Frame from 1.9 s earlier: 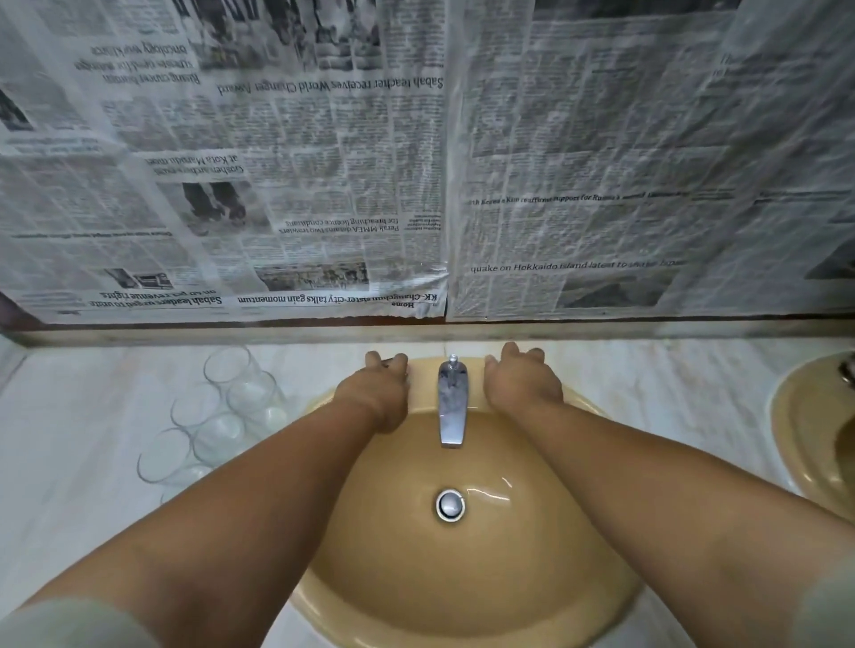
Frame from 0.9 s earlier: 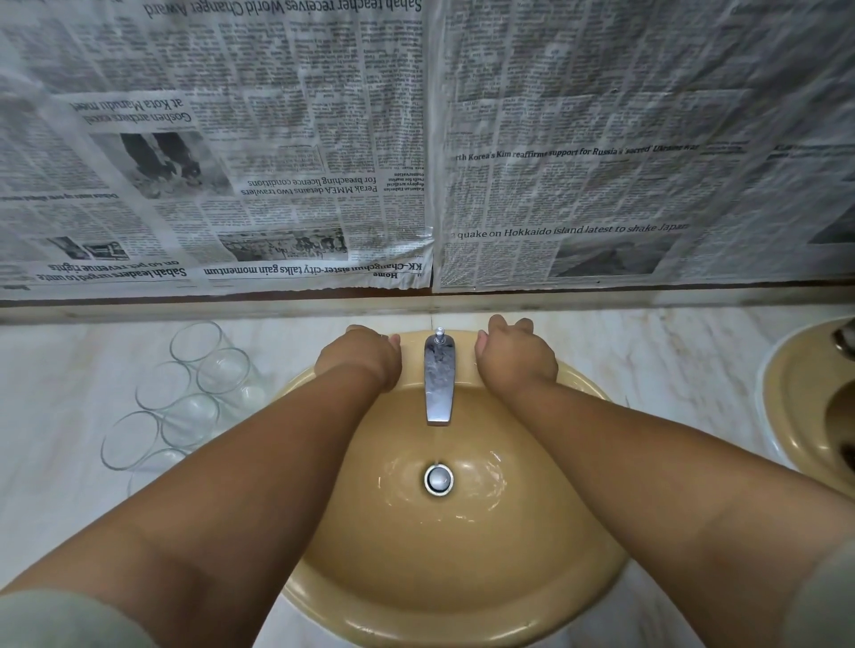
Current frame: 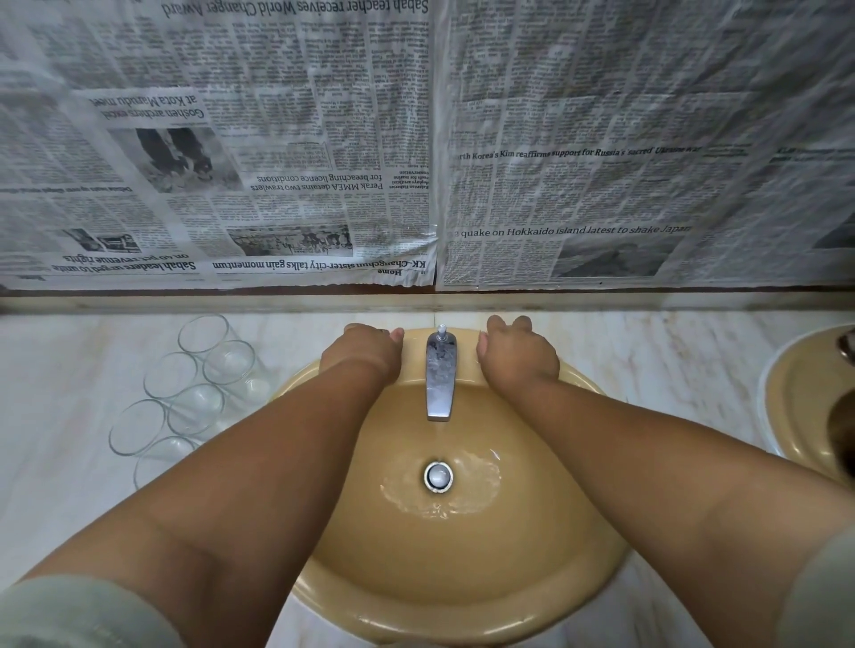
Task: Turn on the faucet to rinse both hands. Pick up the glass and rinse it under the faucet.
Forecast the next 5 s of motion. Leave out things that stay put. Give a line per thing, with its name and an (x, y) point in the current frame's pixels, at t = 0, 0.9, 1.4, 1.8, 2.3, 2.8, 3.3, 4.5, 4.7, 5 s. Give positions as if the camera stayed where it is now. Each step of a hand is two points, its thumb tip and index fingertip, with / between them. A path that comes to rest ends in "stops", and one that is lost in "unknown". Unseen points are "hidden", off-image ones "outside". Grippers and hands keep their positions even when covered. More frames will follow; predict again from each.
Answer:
clear drinking glass: (167, 465) (167, 465) (167, 465) (173, 464) (240, 468) (432, 453) (428, 445) stops
left hand: (387, 329)/(376, 330) (387, 350)/(353, 370) (271, 383)/(276, 407) (79, 465)/(100, 485) (128, 458)/(141, 480) (355, 463)/(356, 482) (420, 435)/(443, 455) (423, 408)/(425, 410) (425, 409)/(441, 427) (423, 408)/(437, 431)
right hand: (487, 334)/(500, 333) (490, 354)/(482, 326) (380, 365)/(375, 356) (160, 518)/(159, 486) (205, 520)/(222, 521) (417, 472)/(422, 479) (427, 465)/(431, 469) (420, 467)/(400, 447) (438, 463)/(416, 456) (429, 457)/(401, 446)

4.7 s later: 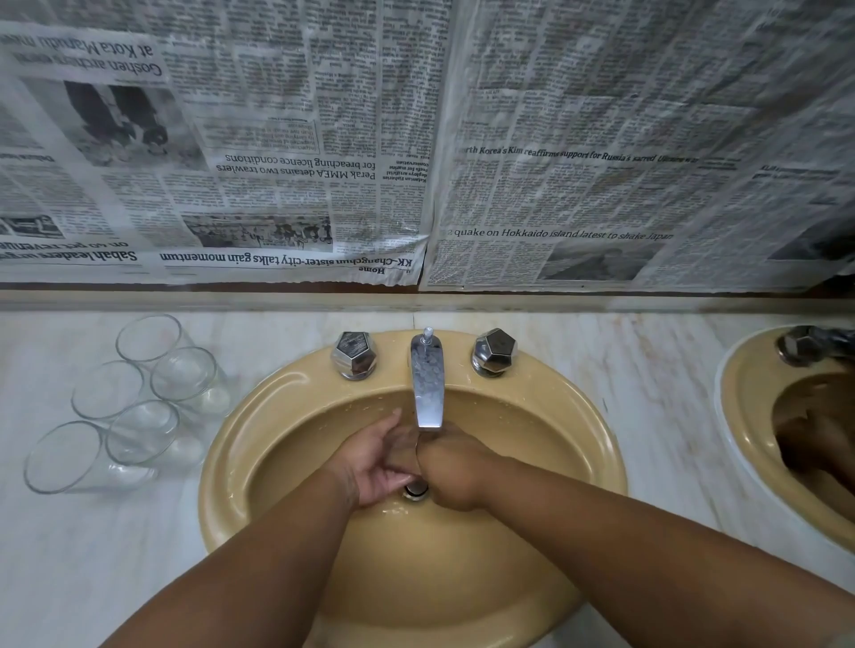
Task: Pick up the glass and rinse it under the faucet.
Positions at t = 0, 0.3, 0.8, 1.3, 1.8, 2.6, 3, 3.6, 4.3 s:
clear drinking glass: (405, 450) (405, 454) (403, 453) (422, 453) (423, 452) (415, 457) (404, 458) (420, 457) (402, 459)
left hand: (408, 416)/(425, 436) (407, 415)/(423, 440) (405, 419)/(418, 433) (415, 433)/(430, 442) (415, 418)/(419, 432) (408, 413)/(404, 432) (399, 424)/(407, 453) (418, 427)/(411, 427) (393, 426)/(404, 443)
right hand: (424, 473)/(400, 467) (416, 469)/(384, 457) (423, 470)/(392, 458) (405, 457)/(425, 437) (421, 423)/(430, 423) (417, 422)/(419, 426) (390, 433)/(407, 422) (424, 424)/(415, 441) (394, 456)/(418, 488)

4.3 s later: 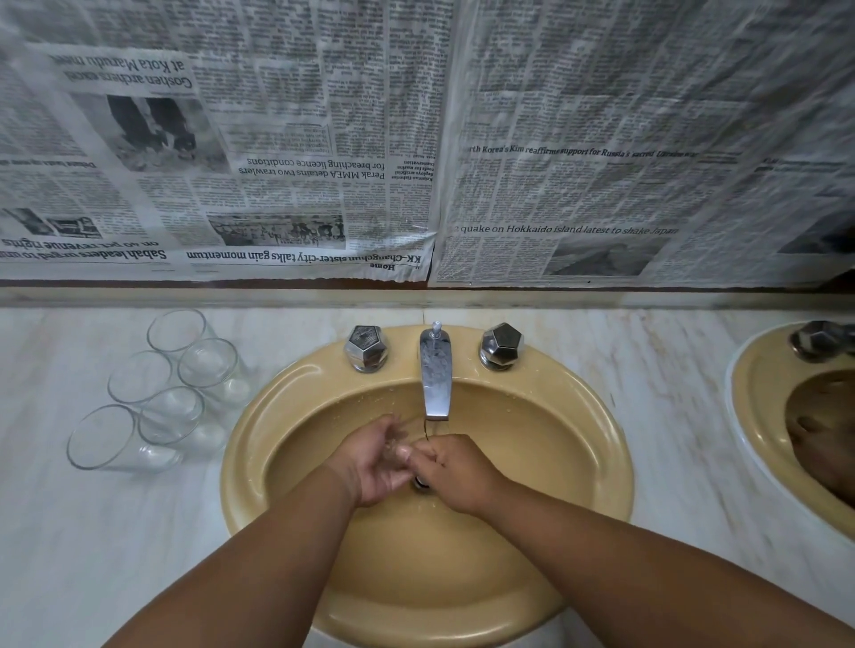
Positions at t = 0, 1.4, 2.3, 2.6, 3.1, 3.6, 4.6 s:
clear drinking glass: (412, 449) (410, 444) (421, 449) (442, 447) (435, 445) (428, 444) (409, 449)
left hand: (403, 417)/(414, 434) (405, 421)/(423, 431) (411, 420)/(426, 437) (461, 431)/(439, 426) (436, 418)/(426, 416) (429, 422)/(419, 421) (399, 427)/(404, 440)
right hand: (403, 444)/(426, 475) (407, 425)/(401, 456) (412, 434)/(437, 409) (459, 424)/(447, 435) (433, 419)/(423, 431) (430, 412)/(420, 429) (398, 458)/(404, 482)

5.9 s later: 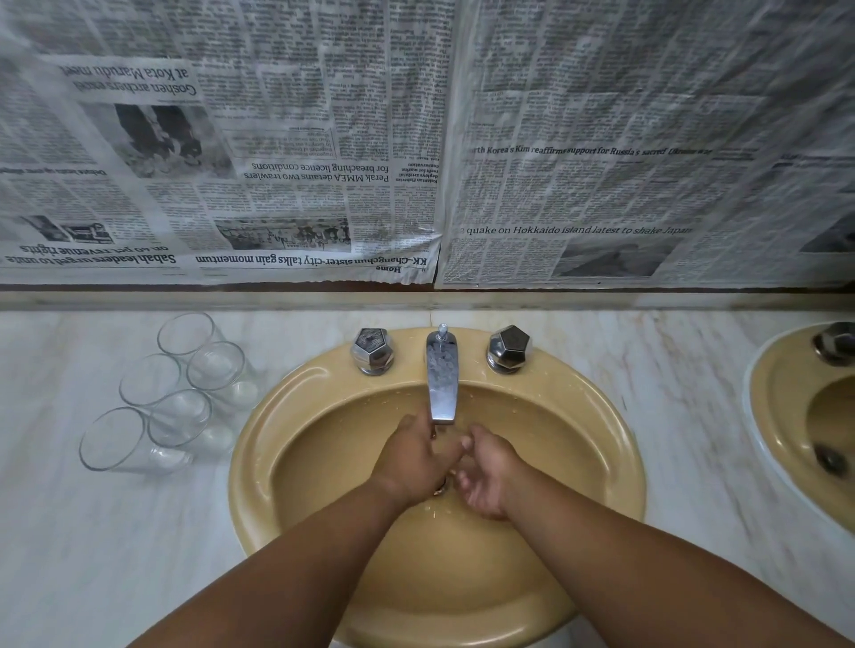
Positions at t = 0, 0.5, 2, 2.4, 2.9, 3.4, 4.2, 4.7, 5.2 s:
clear drinking glass: (448, 452) (427, 447) (413, 453) (415, 448) (414, 447) (444, 448) (447, 450) (444, 447) (417, 447)
left hand: (463, 438)/(445, 435) (418, 414)/(420, 431) (402, 425)/(416, 438) (404, 419)/(416, 437) (406, 422)/(420, 433) (448, 422)/(439, 424) (432, 424)/(441, 426) (426, 422)/(436, 430) (393, 442)/(407, 456)
right hand: (467, 428)/(457, 445) (428, 412)/(433, 420) (407, 462)/(428, 476) (406, 455)/(406, 468) (399, 455)/(406, 478) (458, 418)/(443, 435) (456, 426)/(442, 452) (459, 421)/(444, 444) (405, 458)/(430, 423)

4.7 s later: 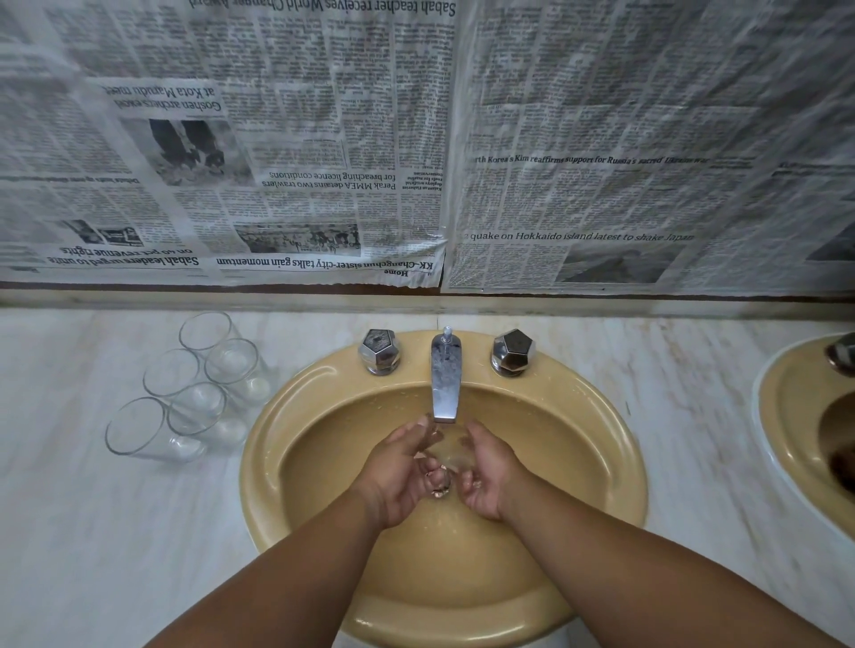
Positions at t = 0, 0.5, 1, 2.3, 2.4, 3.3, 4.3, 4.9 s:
clear drinking glass: (449, 449) (422, 448) (381, 432) (14, 440) (17, 444) (17, 471) (17, 471) hidden
clear drinking glass: (151, 433) (151, 433) (151, 433) (149, 430) (155, 429) (234, 404) (438, 451) (421, 450)
left hand: (430, 422)/(440, 430) (398, 440)/(411, 454) (373, 449)/(363, 408) outside outside (117, 364)/(137, 351) (404, 449)/(409, 469) (417, 415)/(442, 440)
right hand: (463, 422)/(448, 444) (407, 454)/(434, 422) (409, 508)/(412, 500) (106, 469)/(132, 443) (113, 466)/(135, 450) (213, 443)/(216, 441) (438, 464)/(440, 472) (418, 476)/(419, 458)

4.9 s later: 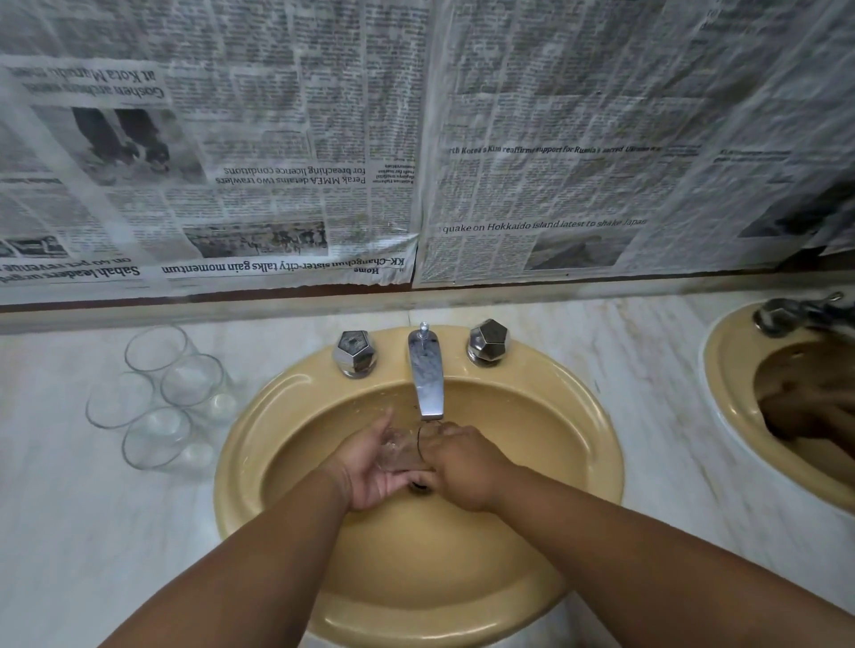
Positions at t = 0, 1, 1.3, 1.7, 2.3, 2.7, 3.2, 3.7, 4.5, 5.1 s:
clear drinking glass: (406, 449) (412, 444) (412, 444) (413, 445) (437, 443) (429, 441) (444, 456) (418, 443) stops
left hand: (399, 414)/(428, 436) (401, 418)/(410, 427) (402, 421)/(398, 425) (403, 418)/(416, 435) (433, 420)/(432, 426) (405, 411)/(419, 431) (424, 427)/(432, 431) (401, 417)/(415, 441) (407, 424)/(414, 444) (400, 418)/(403, 436)
right hand: (408, 476)/(405, 457) (396, 449)/(404, 479) (391, 444)/(394, 462) (399, 453)/(404, 474) (448, 411)/(446, 421) (421, 420)/(434, 418) (457, 431)/(435, 457) (405, 424)/(424, 417) (411, 423)/(427, 420) (408, 420)/(418, 419)

